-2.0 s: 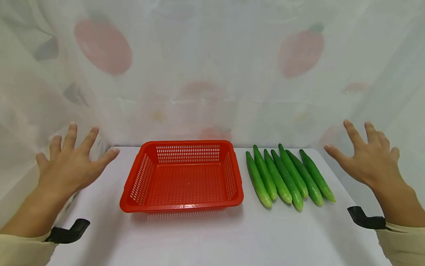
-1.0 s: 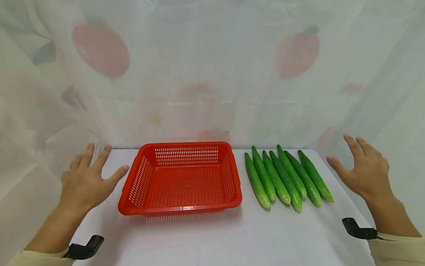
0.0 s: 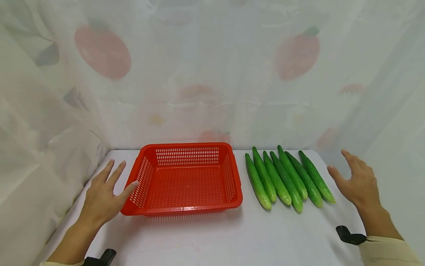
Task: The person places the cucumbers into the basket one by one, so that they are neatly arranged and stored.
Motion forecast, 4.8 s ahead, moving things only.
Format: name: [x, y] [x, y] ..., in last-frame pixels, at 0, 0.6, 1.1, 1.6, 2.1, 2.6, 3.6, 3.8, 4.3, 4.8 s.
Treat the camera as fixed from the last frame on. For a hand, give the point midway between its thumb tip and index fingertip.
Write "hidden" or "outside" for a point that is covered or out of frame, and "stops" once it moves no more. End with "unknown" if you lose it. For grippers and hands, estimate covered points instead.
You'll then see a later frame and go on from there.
long green cucumber: [317, 177] [317, 177] [317, 177] [317, 177] [317, 177] [314, 176] [321, 176] [322, 174] [316, 162] [303, 154]
left hand: [124, 173] [130, 180] [134, 185] [136, 190] [134, 193] stops
right hand: [335, 159] [330, 166] [326, 171] [324, 172] [321, 177] [319, 182] [330, 186] [332, 187] [328, 175] [322, 169]

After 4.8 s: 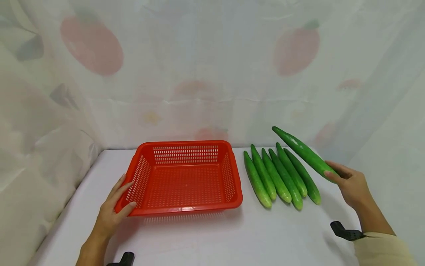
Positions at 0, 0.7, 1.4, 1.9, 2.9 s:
long green cucumber: [306, 154] [294, 148] [274, 144] [257, 143] [220, 141]
right hand: [323, 168] [312, 163] [294, 156] [277, 151] [238, 145]

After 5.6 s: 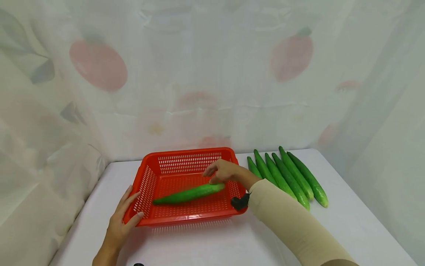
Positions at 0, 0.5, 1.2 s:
long green cucumber: [189, 194] [194, 209] [194, 209]
right hand: [201, 181] [199, 179] [201, 169]

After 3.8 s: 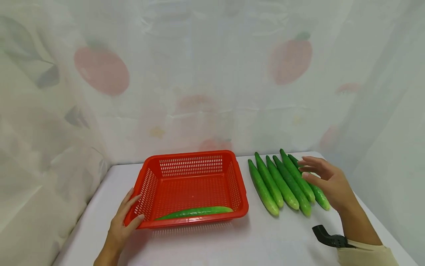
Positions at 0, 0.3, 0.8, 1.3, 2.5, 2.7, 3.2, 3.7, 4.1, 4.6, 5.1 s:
long dark green cucumber: [313, 185] [313, 185] [313, 185] [313, 185] [311, 180] [311, 180] [312, 181] [317, 181] [318, 178] [317, 173] [314, 166]
right hand: [300, 168] [308, 171] [319, 173] [323, 178] [317, 190] [316, 191] [320, 191] [330, 190] [330, 188] [331, 184] [330, 177]

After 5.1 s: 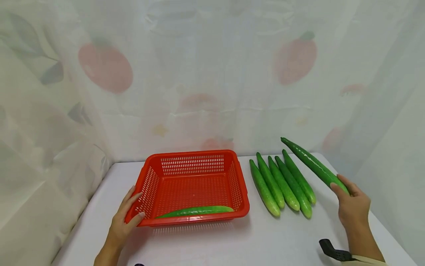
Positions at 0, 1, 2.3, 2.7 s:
long dark green cucumber: [317, 167] [298, 155] [247, 157] [234, 162]
right hand: [332, 179] [319, 168] [270, 164] [256, 167]

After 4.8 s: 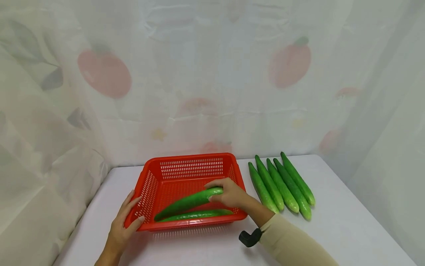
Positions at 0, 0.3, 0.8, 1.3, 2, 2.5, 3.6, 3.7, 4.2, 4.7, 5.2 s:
long dark green cucumber: [189, 202] [187, 203] [188, 205] [191, 201] [198, 195] stops
right hand: [200, 195] [200, 196] [202, 200] [201, 198] [214, 179] [233, 170] [284, 165] [287, 166] [301, 169] [305, 173] [310, 177]

